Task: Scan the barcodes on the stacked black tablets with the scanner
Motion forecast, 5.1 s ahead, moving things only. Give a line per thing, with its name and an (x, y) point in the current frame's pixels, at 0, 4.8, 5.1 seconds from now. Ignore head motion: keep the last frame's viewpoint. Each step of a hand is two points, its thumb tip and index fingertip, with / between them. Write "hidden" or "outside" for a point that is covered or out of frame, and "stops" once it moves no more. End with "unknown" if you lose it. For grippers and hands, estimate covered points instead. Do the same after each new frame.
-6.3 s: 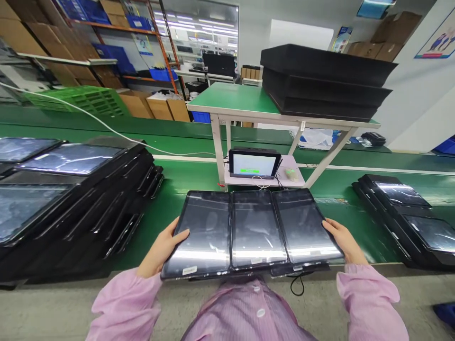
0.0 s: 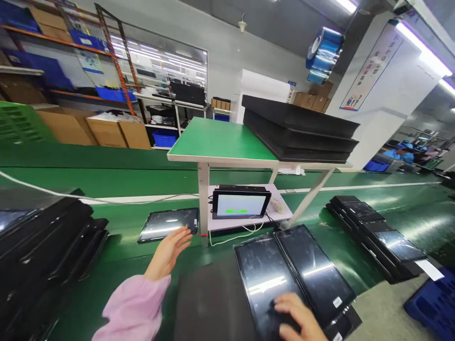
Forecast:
black foam sheets carrying tablets: (259, 298) (270, 318) (270, 323)
black tablet with barcode label: (268, 282) (224, 332) (224, 336)
left hand: (187, 233)/(188, 230) outside outside
right hand: (287, 307)/(283, 305) (329, 270)/(320, 270) (339, 283)/(329, 293)

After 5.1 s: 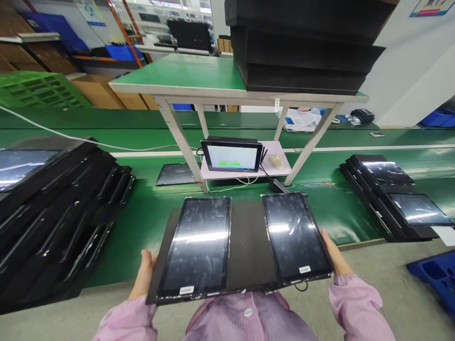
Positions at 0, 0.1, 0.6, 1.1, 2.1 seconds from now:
black foam sheets carrying tablets: (242, 245) (241, 245) (245, 231) (242, 229) (241, 231)
black tablet with barcode label: (199, 244) (199, 244) (205, 226) (201, 224) (200, 226)
left hand: (158, 246)/(177, 250) (164, 248)/(173, 245) (180, 231)/(177, 218) (178, 227)/(181, 220) (173, 238)/(179, 238)
right hand: (315, 229)/(305, 236) (317, 232)/(308, 231) (311, 215)/(307, 210) (309, 217)/(307, 215) (327, 230)/(326, 235)

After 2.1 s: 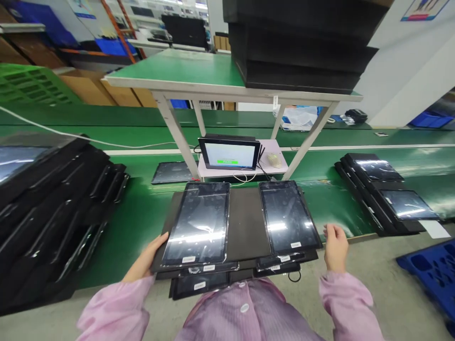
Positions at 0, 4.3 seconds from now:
black foam sheets carrying tablets: (240, 227) (233, 221)
black tablet with barcode label: (199, 223) (198, 211)
left hand: (172, 235)/(178, 235) (163, 218)/(169, 222)
right hand: (324, 225)/(322, 230) (314, 214)/(319, 211)

